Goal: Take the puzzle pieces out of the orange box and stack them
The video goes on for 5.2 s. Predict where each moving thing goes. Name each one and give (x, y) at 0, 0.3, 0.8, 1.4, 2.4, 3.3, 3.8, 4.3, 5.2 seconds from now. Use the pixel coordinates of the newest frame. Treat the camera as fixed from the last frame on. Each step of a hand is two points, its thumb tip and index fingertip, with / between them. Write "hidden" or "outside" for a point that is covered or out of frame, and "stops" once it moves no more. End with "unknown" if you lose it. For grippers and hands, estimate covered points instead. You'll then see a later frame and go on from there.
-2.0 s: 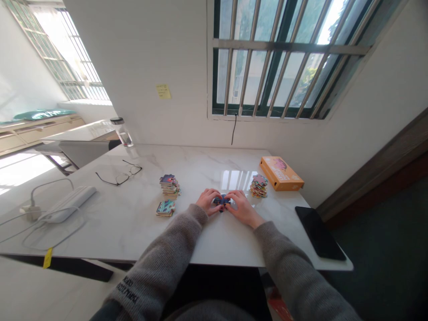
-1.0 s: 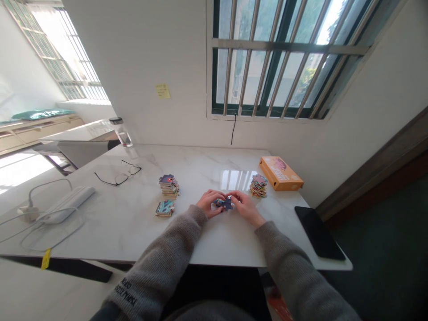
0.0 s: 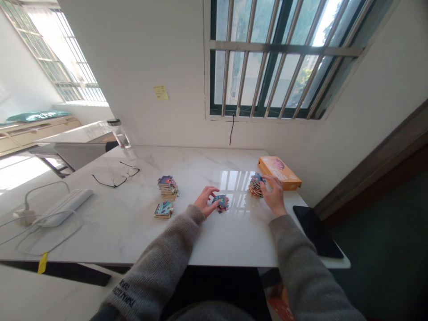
dark teal patterned puzzle piece: (220, 199) (220, 199) (220, 200) (222, 201) (226, 204) (257, 177) stops
left hand: (217, 203)/(219, 192) (217, 202)/(219, 193) (218, 205)/(220, 199) (218, 205)/(221, 201) (221, 208)/(226, 198) (218, 201)/(220, 191) (219, 202)/(222, 196) stops
right hand: (262, 182)/(262, 178) (263, 182)/(260, 179) (251, 188)/(247, 183) (228, 206)/(223, 199) (230, 197)/(225, 196) (263, 181)/(262, 177) (264, 182)/(261, 178) (233, 199)/(227, 197) (228, 201)/(227, 190)

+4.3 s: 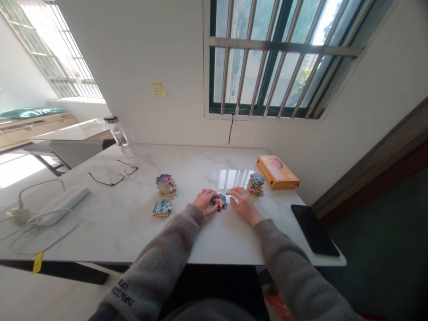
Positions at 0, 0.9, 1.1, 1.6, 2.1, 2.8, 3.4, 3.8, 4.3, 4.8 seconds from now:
blue and orange puzzle piece: (219, 201) (221, 197) (223, 195) (225, 200) (227, 200) (221, 198) (172, 176) (163, 176) stops
left hand: (217, 206)/(219, 199) (217, 202)/(218, 196) (219, 203)/(219, 196) (221, 205)/(223, 197) (220, 207)/(225, 198) (216, 206)/(219, 201) (168, 184)/(168, 179) (157, 182)/(157, 177) (158, 181)/(158, 175) (204, 196)/(206, 193)
right hand: (232, 198)/(226, 196) (227, 200)/(226, 189) (227, 196)/(224, 190) (229, 197)/(228, 189) (227, 195)/(229, 195) (224, 205)/(223, 196) stops

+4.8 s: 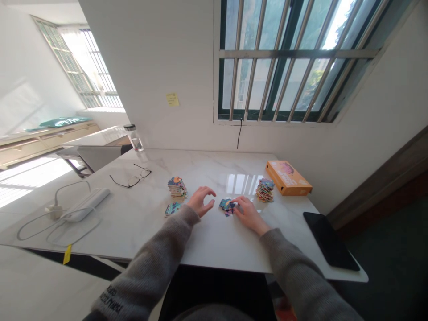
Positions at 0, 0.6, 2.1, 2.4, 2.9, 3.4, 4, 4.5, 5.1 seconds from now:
teal and yellow puzzle piece: (226, 204) (229, 204) (231, 207) (231, 208) (217, 206) (175, 178) stops
left hand: (213, 200)/(215, 197) (225, 209)/(226, 203) (227, 213)/(232, 205) (225, 214)/(230, 208) (207, 213)/(212, 207) (169, 184)/(171, 179) (169, 186)/(171, 182) (198, 197)/(202, 195) (225, 211)/(227, 206)
right hand: (235, 208)/(230, 203) (235, 207)/(232, 197) (234, 202)/(233, 201) (238, 200)/(236, 196) (238, 201)/(236, 197) (237, 202)/(234, 199) (237, 203)/(233, 199) (236, 205)/(232, 202) (235, 206)/(231, 204)

